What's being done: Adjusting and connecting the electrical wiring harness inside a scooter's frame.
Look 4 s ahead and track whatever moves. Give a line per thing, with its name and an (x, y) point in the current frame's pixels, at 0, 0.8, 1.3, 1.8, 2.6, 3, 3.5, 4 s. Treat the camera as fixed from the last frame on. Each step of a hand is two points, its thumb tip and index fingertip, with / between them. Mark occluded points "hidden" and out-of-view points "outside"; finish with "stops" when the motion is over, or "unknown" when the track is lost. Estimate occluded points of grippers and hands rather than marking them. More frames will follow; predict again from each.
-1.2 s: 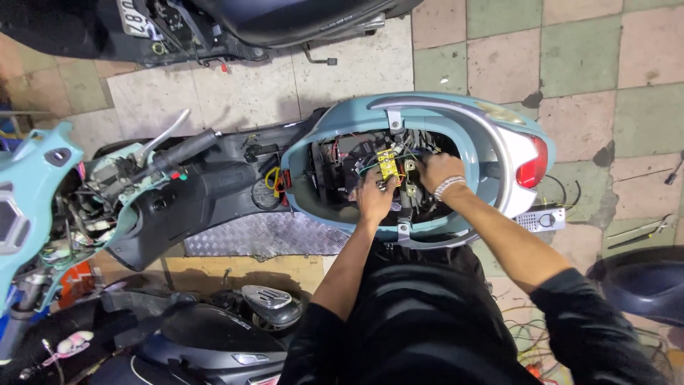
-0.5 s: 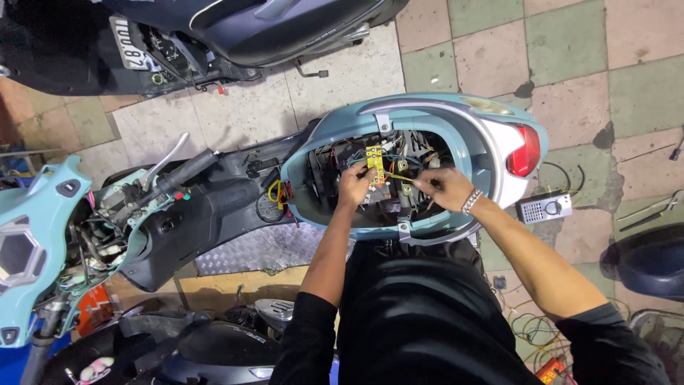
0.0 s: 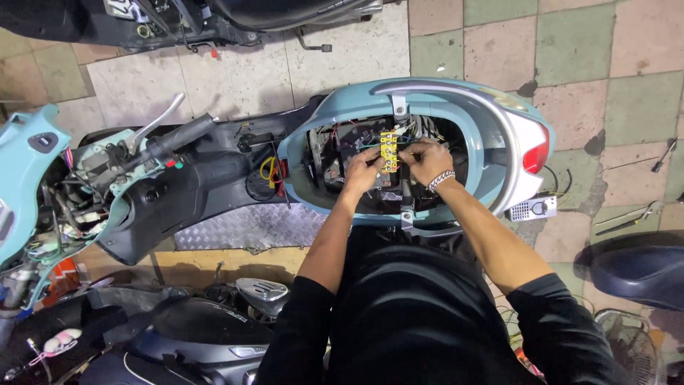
yellow and green wire bundle: (419, 140) (407, 149) (427, 152) (417, 149) stops
left hand: (385, 158)/(381, 147) (393, 153)/(379, 154) (390, 157)/(379, 158) (360, 176)/(366, 171) (369, 189)/(373, 182) (371, 170)/(373, 165) (379, 166)/(375, 165) (378, 168)/(373, 165)
right hand: (402, 153)/(404, 155) (398, 155)/(412, 147) (393, 157)/(393, 155) (392, 157)/(393, 164) (392, 157)/(393, 158) stops

